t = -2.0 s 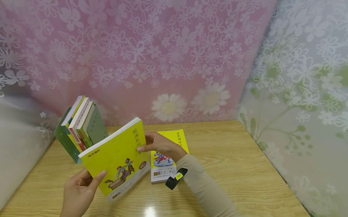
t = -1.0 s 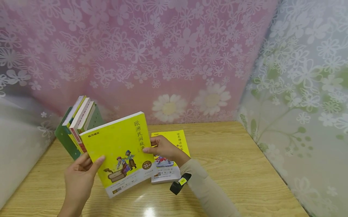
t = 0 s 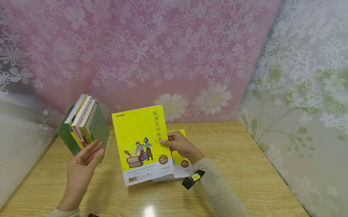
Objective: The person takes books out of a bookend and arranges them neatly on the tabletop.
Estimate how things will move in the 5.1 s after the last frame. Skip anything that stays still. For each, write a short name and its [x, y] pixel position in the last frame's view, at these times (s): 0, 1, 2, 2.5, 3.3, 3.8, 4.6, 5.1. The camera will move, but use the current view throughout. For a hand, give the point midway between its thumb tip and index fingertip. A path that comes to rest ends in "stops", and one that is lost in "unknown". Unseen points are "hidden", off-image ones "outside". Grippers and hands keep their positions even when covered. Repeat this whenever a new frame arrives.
yellow folk tales book with two figures on the cover: [143, 146] [169, 147] [172, 152] stops
yellow book with horse cartoon cover: [77, 123] [77, 123] [77, 123] [77, 123] [76, 125] [76, 127] [74, 131] [74, 134]
left hand: [105, 145] [93, 146] [83, 143] [83, 140] [81, 135] [82, 138] [83, 140] [84, 144]
right hand: [162, 139] [183, 141] [186, 147] [185, 147] [186, 149] [190, 150] [191, 150] [193, 148]

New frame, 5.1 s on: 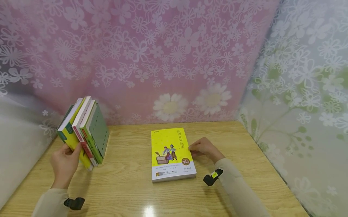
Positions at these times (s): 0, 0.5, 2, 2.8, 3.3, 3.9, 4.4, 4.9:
yellow book with horse cartoon cover: [73, 134] [72, 142] [69, 161] [69, 174] [81, 173] [94, 169] [98, 166] [103, 163]
left hand: [84, 145] [79, 152] [68, 176] [64, 187] [74, 187] [85, 179] [86, 178] [93, 173]
right hand: [193, 148] [193, 141] [158, 130] [141, 136] [135, 137] [127, 141] [125, 146] [128, 147]

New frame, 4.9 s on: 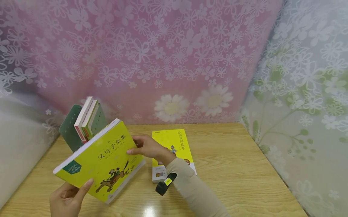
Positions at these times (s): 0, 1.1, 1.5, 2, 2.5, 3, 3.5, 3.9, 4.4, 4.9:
yellow book with horse cartoon cover: [104, 162] [115, 160] [122, 160] [138, 155] [159, 153] [170, 152] [171, 152] stops
left hand: [94, 172] [102, 161] [107, 156] [106, 153] [98, 146] [82, 135] [79, 133] [83, 133] [86, 132] [86, 131]
right hand: [128, 147] [139, 146] [144, 145] [158, 143] [175, 142] [184, 144] [185, 145] [186, 145] stops

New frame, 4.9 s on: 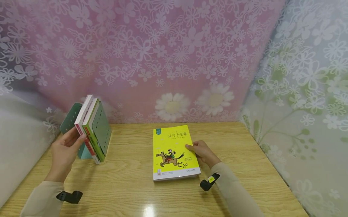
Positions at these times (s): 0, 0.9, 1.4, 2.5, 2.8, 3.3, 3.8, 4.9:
white and red JINGDIAN book: [86, 127] [85, 130] [85, 131] [83, 138] [82, 141] [82, 149] [81, 155] [84, 164]
left hand: [87, 130] [86, 135] [93, 138] [92, 147] [90, 152] [86, 159] [83, 165] [84, 174]
right hand: [189, 145] [192, 147] [192, 147] [197, 142] [197, 138] [190, 133] [178, 130] [151, 129]

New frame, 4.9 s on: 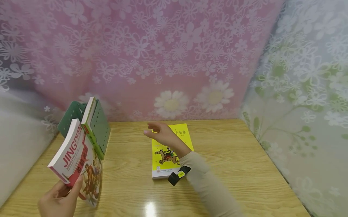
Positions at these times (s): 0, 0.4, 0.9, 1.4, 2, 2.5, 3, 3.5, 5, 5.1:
white and red JINGDIAN book: [80, 164] [85, 166] [99, 164] [111, 160] [115, 158] [114, 156] [113, 155] [120, 155] [166, 145] [168, 145]
left hand: [82, 173] [84, 176] [96, 174] [104, 171] [108, 168] [105, 164] [98, 155] [103, 151] [83, 143] [82, 142]
right hand: [149, 127] [137, 130] [133, 134] [132, 138] [134, 142] [136, 141] [137, 139] [141, 137] [181, 134] [182, 134]

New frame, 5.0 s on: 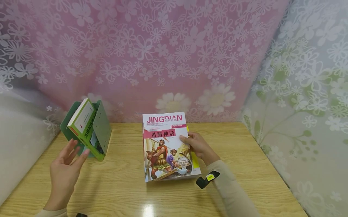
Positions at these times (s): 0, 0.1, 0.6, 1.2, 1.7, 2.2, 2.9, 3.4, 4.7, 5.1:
white and red JINGDIAN book: [167, 146] [170, 146] [175, 148] [175, 150] stops
green picture book: [87, 130] [87, 130] [87, 130] [87, 129] [88, 128] [87, 132] [85, 133] [85, 136] [82, 146] [81, 149]
left hand: [85, 144] [85, 143] [84, 138] [88, 132] [90, 129] [90, 135] [90, 140] [90, 142] [83, 153] [83, 155]
right hand: [182, 135] [184, 136] [190, 137] [189, 141] [188, 142] [190, 143] [193, 144] [194, 143] [186, 129] [177, 129]

